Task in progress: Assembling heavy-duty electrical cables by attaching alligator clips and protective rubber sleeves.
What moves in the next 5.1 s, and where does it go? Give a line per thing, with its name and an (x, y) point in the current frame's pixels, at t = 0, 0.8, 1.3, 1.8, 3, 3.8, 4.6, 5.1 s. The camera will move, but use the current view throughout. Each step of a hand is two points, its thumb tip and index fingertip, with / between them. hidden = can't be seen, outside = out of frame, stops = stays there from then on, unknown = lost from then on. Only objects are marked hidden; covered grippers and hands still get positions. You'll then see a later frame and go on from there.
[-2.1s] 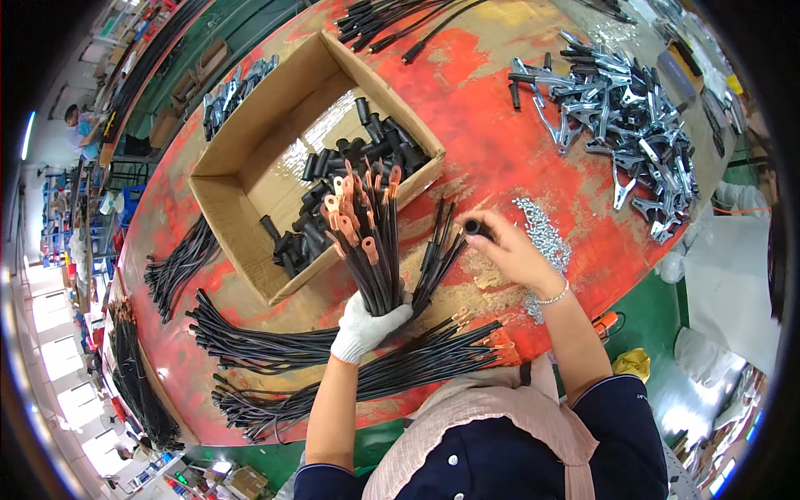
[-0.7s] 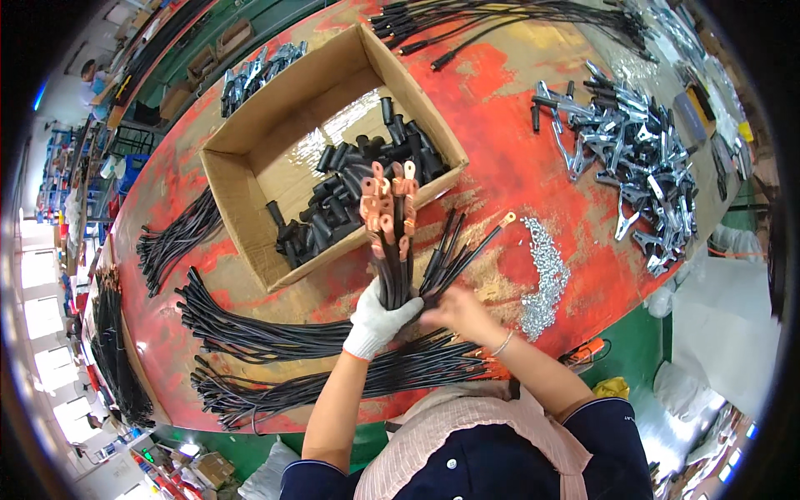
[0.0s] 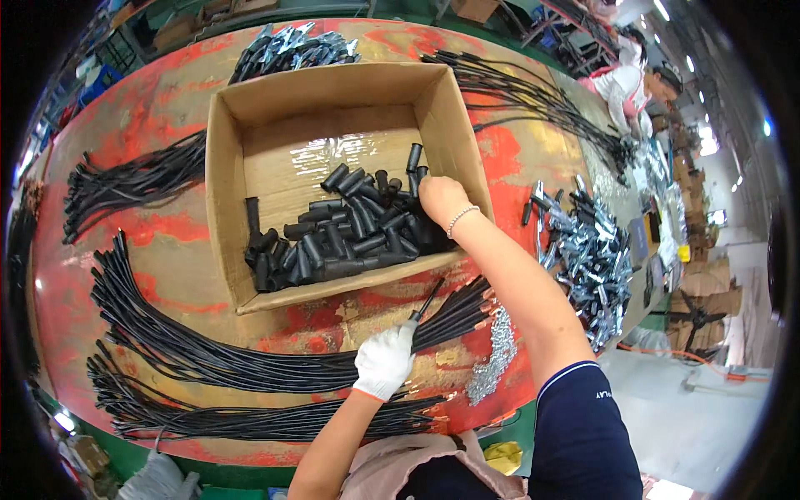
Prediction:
bundle of black cables with copper lugs: (348, 369) (350, 368) (352, 369) (352, 369) (356, 368) (407, 335) (380, 356) (382, 356)
handful of black rubber sleeves: hidden (420, 156) (412, 148) (378, 160) (357, 156) (535, 209) (506, 306) (524, 310)
left hand: (412, 353)/(408, 326) (411, 341)/(412, 326) (413, 341)/(414, 326) (412, 341)/(412, 327) (414, 340)/(414, 325) (408, 352)/(393, 335) (394, 383)/(386, 370) (397, 383)/(389, 373)
right hand: (427, 190)/(430, 196) (419, 167)/(433, 153) (408, 155)/(421, 144) (361, 174)/(384, 174) (356, 176)/(345, 155) (511, 217)/(524, 162) (525, 284)/(516, 285) (533, 294)/(527, 282)

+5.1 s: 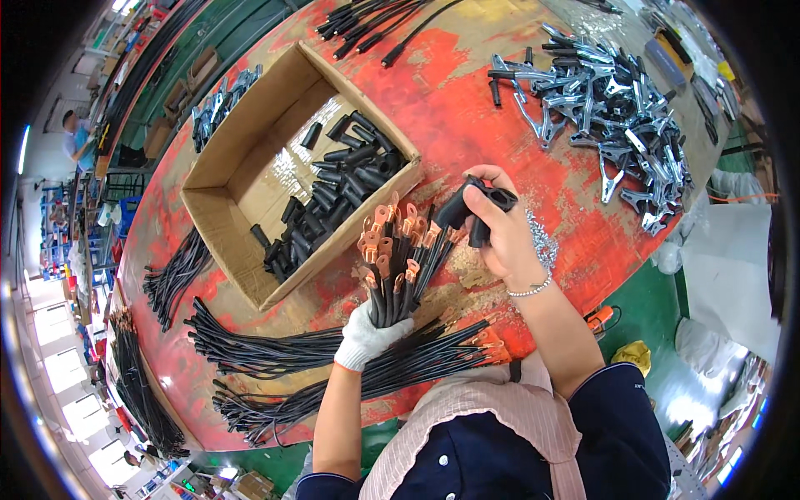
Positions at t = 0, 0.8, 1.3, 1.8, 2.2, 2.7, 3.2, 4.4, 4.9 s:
handful of black rubber sleeves: (475, 207) (469, 243) (471, 242) (474, 209) (475, 219) (490, 245) (496, 275) (474, 271) (459, 259)
left hand: (411, 322)/(405, 314) (414, 324)/(405, 309) (409, 306)/(399, 291) (410, 319)/(407, 303) (411, 320)/(406, 307) (409, 313)/(404, 300) (411, 320)/(404, 306) stops
right hand: (469, 186)/(469, 173) (432, 271)/(434, 247) (455, 250)/(454, 233) (468, 194)/(464, 179) (453, 229)/(455, 199) (468, 249)/(478, 225) (467, 290)/(468, 255) (443, 286)/(451, 248) (426, 282)/(438, 249)

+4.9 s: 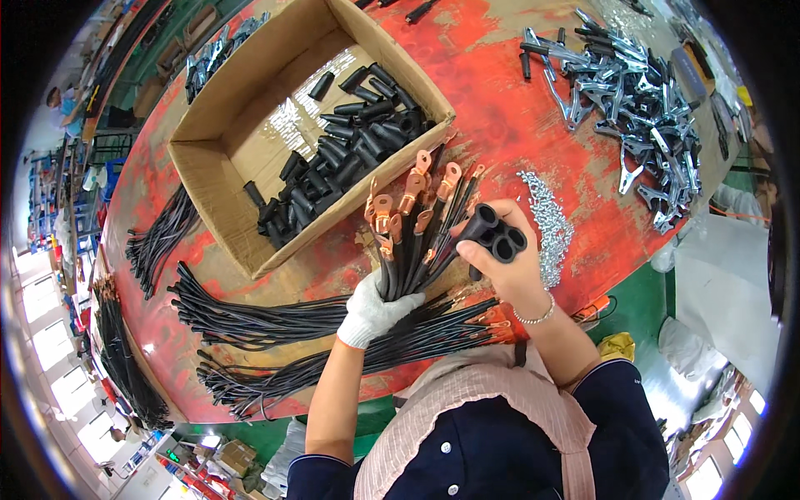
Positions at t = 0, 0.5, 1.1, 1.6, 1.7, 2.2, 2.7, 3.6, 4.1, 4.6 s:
bundle of black cables with copper lugs: (400, 278) (390, 257) (398, 279) (401, 277) (401, 277) (404, 273) (401, 276) (389, 242) (406, 249) (401, 264)
handful of black rubber sleeves: (492, 234) (445, 266) (512, 179) (525, 176) (527, 175) (527, 206) (524, 202) (481, 223) (499, 222) (496, 203)
left hand: (420, 300)/(412, 279) (411, 279)/(402, 264) (416, 299)/(412, 285) (419, 299)/(415, 283) (419, 299)/(414, 284) (420, 292)/(416, 279) (418, 294)/(413, 282) (412, 274)/(409, 247) (420, 283)/(412, 263) (419, 291)/(412, 267)
right hand: (455, 256)/(469, 220) (433, 277)/(442, 254) (512, 158)/(509, 150) (507, 163)/(520, 152) (501, 166)/(516, 150) (500, 216)/(506, 183) (499, 218)/(493, 186) (466, 220)/(465, 200) (499, 205)/(487, 189) (486, 182)/(492, 169)

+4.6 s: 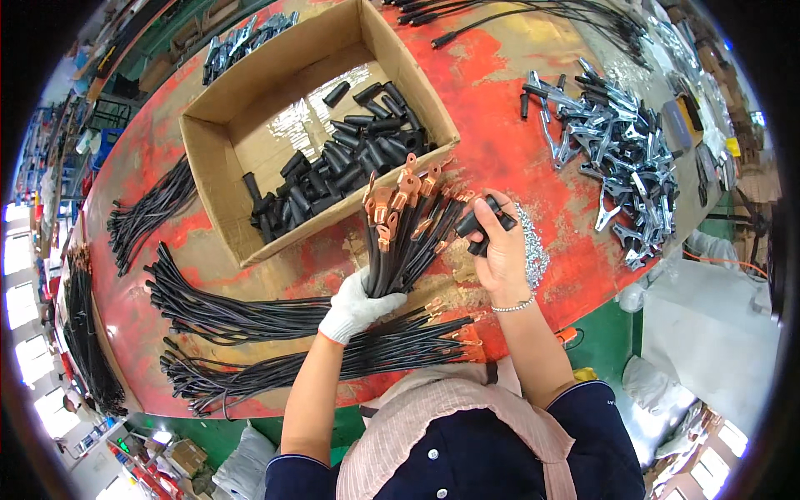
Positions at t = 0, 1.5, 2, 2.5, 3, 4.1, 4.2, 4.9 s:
bundle of black cables with copper lugs: (386, 272) (360, 259) (352, 258) (379, 277) (384, 278) (387, 285) (385, 285) (378, 269)
handful of black rubber sleeves: (485, 222) (424, 281) (474, 242) (510, 220) (512, 218) (497, 237) (485, 237) (490, 208)
left hand: (402, 299)/(397, 277) (386, 281)/(373, 264) (379, 277)/(373, 262) (400, 296)/(390, 285) (402, 296)/(391, 285) (406, 301)/(396, 284) (405, 300)/(394, 284) (396, 288)/(394, 274)
right hand: (479, 203)/(485, 192) (407, 282)/(404, 269) (462, 234)/(468, 228) (512, 201)/(505, 188) (512, 203)/(518, 180) (479, 240)/(476, 216) (456, 255)/(460, 230) (487, 208)/(486, 186)

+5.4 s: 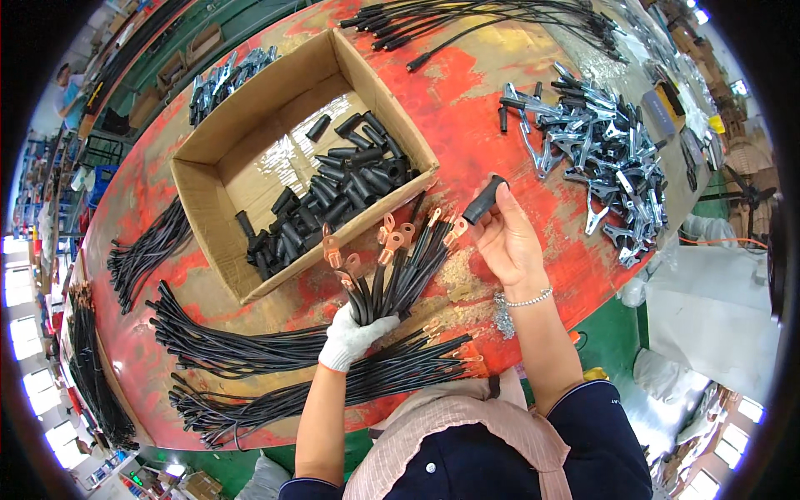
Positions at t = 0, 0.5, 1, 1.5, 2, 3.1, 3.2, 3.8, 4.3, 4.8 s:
bundle of black cables with copper lugs: (375, 300) (386, 298) (395, 284) (355, 334) (360, 333) (368, 333) stops
handful of black rubber sleeves: (484, 200) (483, 258) hidden hidden hidden hidden hidden hidden hidden hidden
handful of black rubber sleeves: hidden hidden hidden hidden (318, 186) (265, 195) (273, 206) (276, 190) (264, 187) (299, 175)
left hand: (393, 322)/(388, 308) (402, 319)/(394, 307) (404, 301)/(392, 287) (417, 304)/(411, 281) stops
right hand: (504, 190)/(493, 182) (484, 265)/(484, 235) (408, 332)/(422, 318) (338, 191)/(330, 197) (317, 201)/(315, 180) (263, 206)/(260, 192) (279, 216)/(270, 201) (298, 208)/(279, 193) (272, 201)/(264, 198) (297, 198)/(301, 190)

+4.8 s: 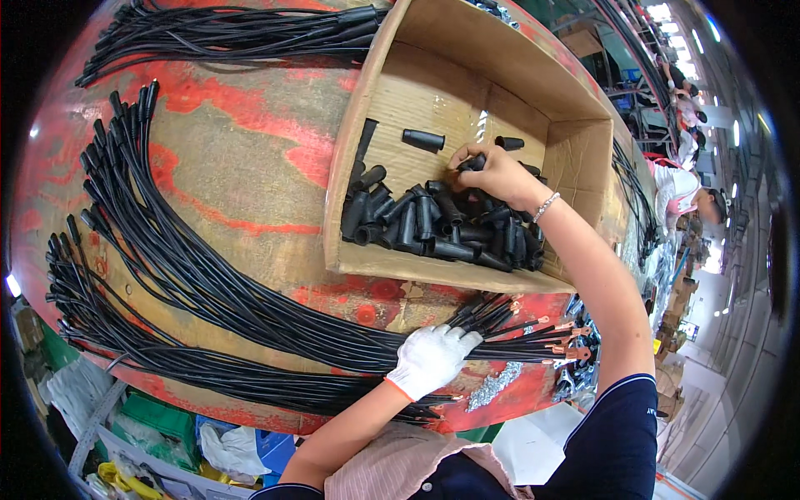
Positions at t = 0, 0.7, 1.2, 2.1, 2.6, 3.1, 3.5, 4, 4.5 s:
bundle of black cables with copper lugs: (378, 351) (459, 338) (435, 353) (437, 355) (445, 336) (439, 348) (434, 349) (439, 339) (437, 343)
handful of black rubber sleeves: (471, 164) (678, 318) (554, 348) (540, 359) (529, 360) (576, 346) (576, 355) (552, 357) (580, 360)
left hand: (464, 362)/(474, 337) (467, 363)/(451, 340) (437, 383)/(434, 363) (444, 376)/(437, 358) (450, 360)/(443, 346) (446, 371)/(438, 356) (444, 373)/(437, 356) (445, 360)/(439, 344) (443, 365)/(436, 352)
right hand: (448, 180)/(448, 172) (682, 312)/(680, 271) (572, 338)/(567, 323) (526, 368)/(525, 345) (540, 346)/(537, 327) (590, 335)/(586, 323) (564, 361)/(568, 339) (546, 359)/(558, 337) (586, 358)/(593, 335)

